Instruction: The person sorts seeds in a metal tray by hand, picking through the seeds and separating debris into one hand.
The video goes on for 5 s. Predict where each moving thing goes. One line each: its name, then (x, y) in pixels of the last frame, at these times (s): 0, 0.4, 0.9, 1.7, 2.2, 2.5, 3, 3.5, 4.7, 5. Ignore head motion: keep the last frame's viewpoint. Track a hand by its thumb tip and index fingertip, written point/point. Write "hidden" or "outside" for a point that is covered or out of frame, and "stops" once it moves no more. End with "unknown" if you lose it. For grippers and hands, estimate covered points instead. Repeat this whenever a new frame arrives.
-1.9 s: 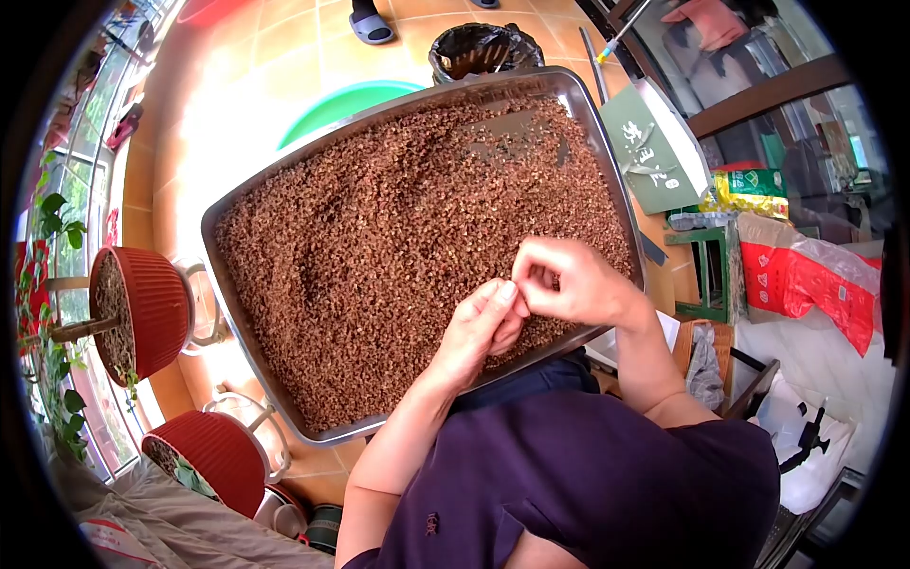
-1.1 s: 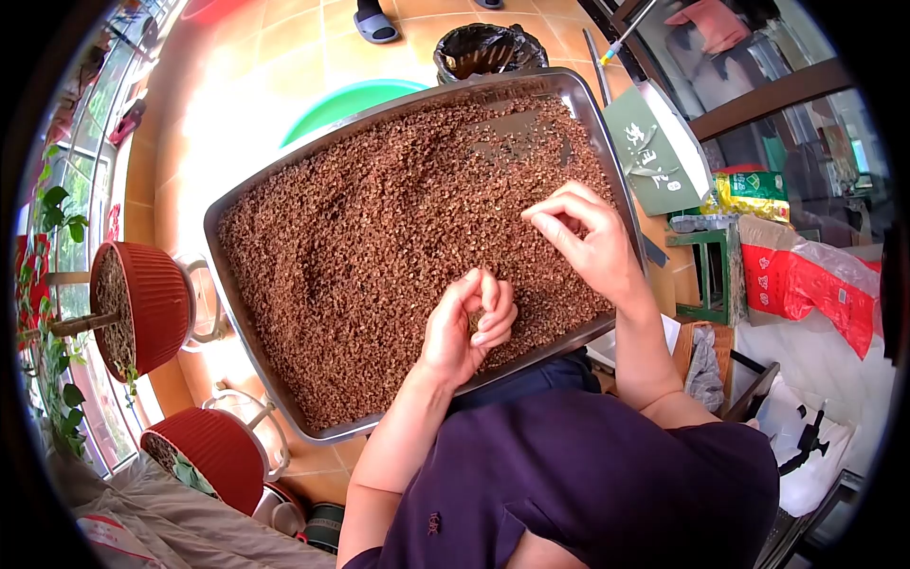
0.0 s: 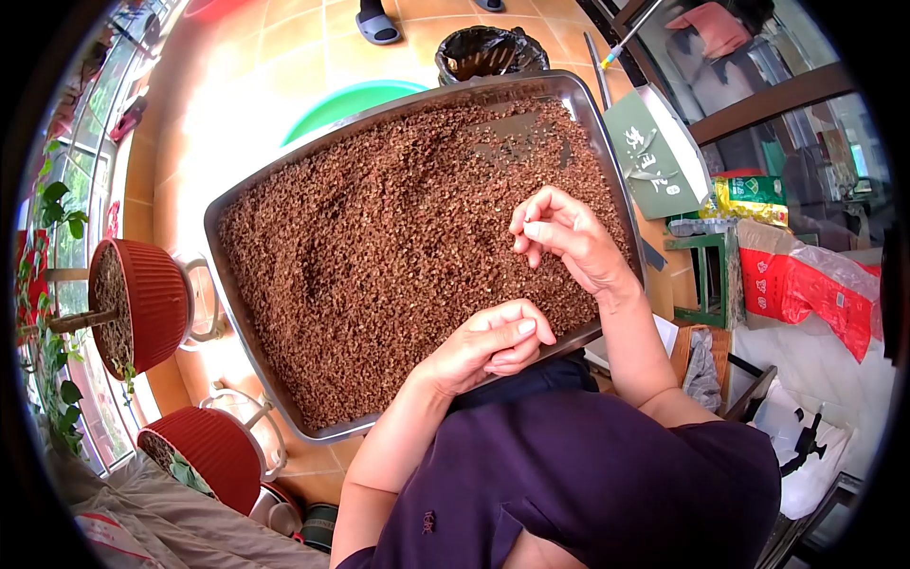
left hand: (531, 317)/(547, 339) (521, 308)/(542, 328) (510, 284)/(517, 335) (530, 330)/(534, 372) (505, 290)/(523, 341) (492, 276)/(520, 322) (539, 373)/(554, 398) (537, 375)/(551, 400) (527, 354)/(557, 369) (528, 346)/(552, 364)
right hand: (529, 224)/(530, 223) (539, 225)/(548, 232) (522, 272)/(522, 268) (522, 218)/(522, 218) (526, 218)/(518, 215) (525, 289)/(513, 286) (500, 311)/(516, 252) (508, 187)/(501, 153) (512, 214)/(511, 205) (474, 224)/(478, 218)

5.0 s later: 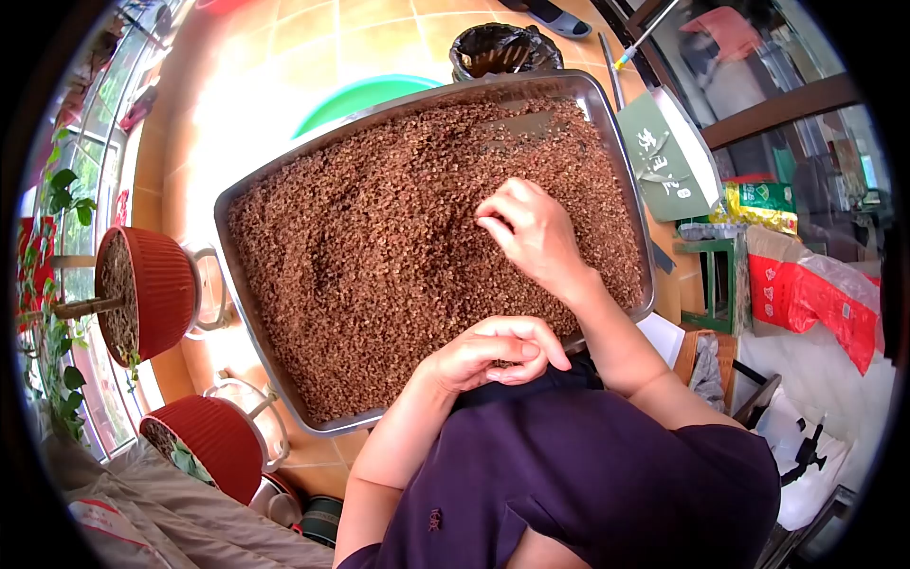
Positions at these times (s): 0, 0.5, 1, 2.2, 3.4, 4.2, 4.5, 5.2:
handful of brown seed debris: hidden hidden (499, 351) (507, 339) (500, 327) (497, 321) (496, 319) hidden
left hand: (536, 345)/(560, 364) (532, 342)/(554, 358) (525, 330)/(545, 344) (529, 301)/(544, 334) (514, 281)/(515, 323) (515, 276)/(525, 309) (485, 261)/(517, 301) (523, 290)/(549, 300)
right hand: (485, 221)/(489, 215) (525, 213)/(526, 214) (526, 213)/(540, 224) (532, 251)/(538, 248) (554, 234)/(558, 224) (531, 290)/(535, 282) (531, 269)/(530, 261) (494, 197)/(491, 182)

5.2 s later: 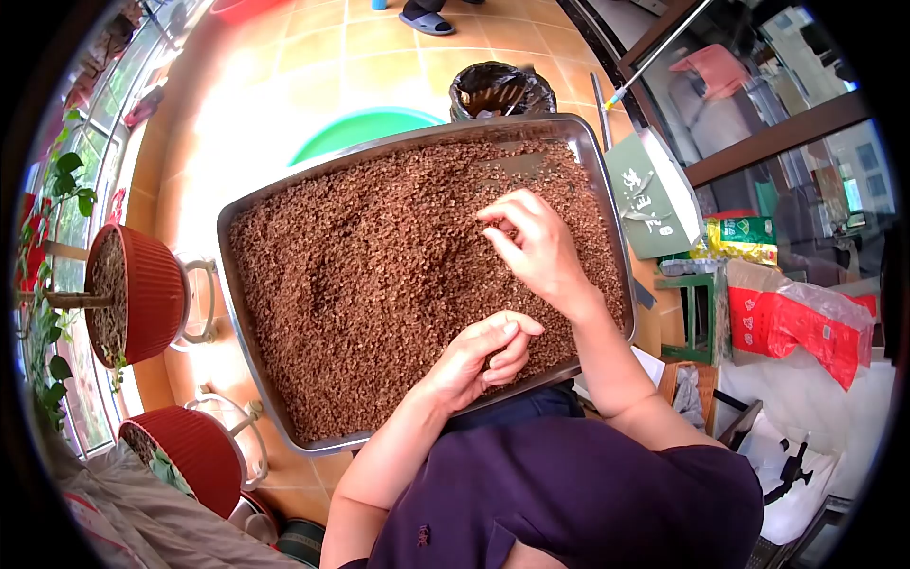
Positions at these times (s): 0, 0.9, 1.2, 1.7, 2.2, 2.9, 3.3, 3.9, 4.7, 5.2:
handful of brown seed debris: hidden hidden hidden hidden hidden hidden hidden (487, 345) (493, 356) (495, 362)
left hand: (514, 320)/(538, 329) (517, 326)/(538, 331) (523, 338)/(543, 347) (524, 341)/(543, 349) (519, 332)/(539, 338) (516, 331)/(537, 337) (514, 329)/(535, 338) (492, 305)/(517, 324) (511, 319)/(518, 352) (515, 329)/(531, 360)
right hand: (489, 233)/(488, 218) (536, 230)/(534, 219) (497, 275)/(490, 262) (534, 237)/(532, 230) (537, 233)/(528, 226) (497, 245)/(501, 240) (529, 233)/(526, 234) (509, 202)/(515, 198) (480, 229)/(478, 215) (498, 216)/(497, 212)

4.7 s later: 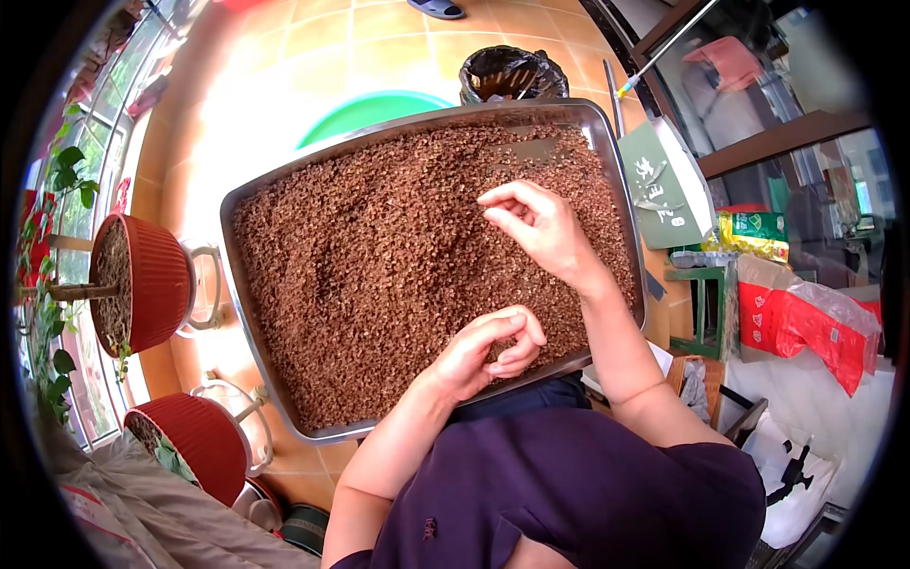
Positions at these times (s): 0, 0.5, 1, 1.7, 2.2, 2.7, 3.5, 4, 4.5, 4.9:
left hand: (521, 309)/(527, 344) (525, 320)/(540, 352) (510, 301)/(531, 338) (517, 310)/(535, 341) (522, 321)/(536, 356) (536, 357)/(562, 371) (533, 356)/(552, 372) (532, 358)/(553, 374) (530, 352)/(550, 368) (526, 351)/(548, 366)
right hand: (490, 215)/(488, 201) (509, 202)/(508, 198) (530, 203)/(533, 199) (421, 203)/(423, 195) (503, 201)/(507, 202) (498, 310)/(492, 306) (456, 176)/(462, 163) (513, 190)/(499, 187) (482, 201)/(477, 187) (500, 182)/(497, 182)

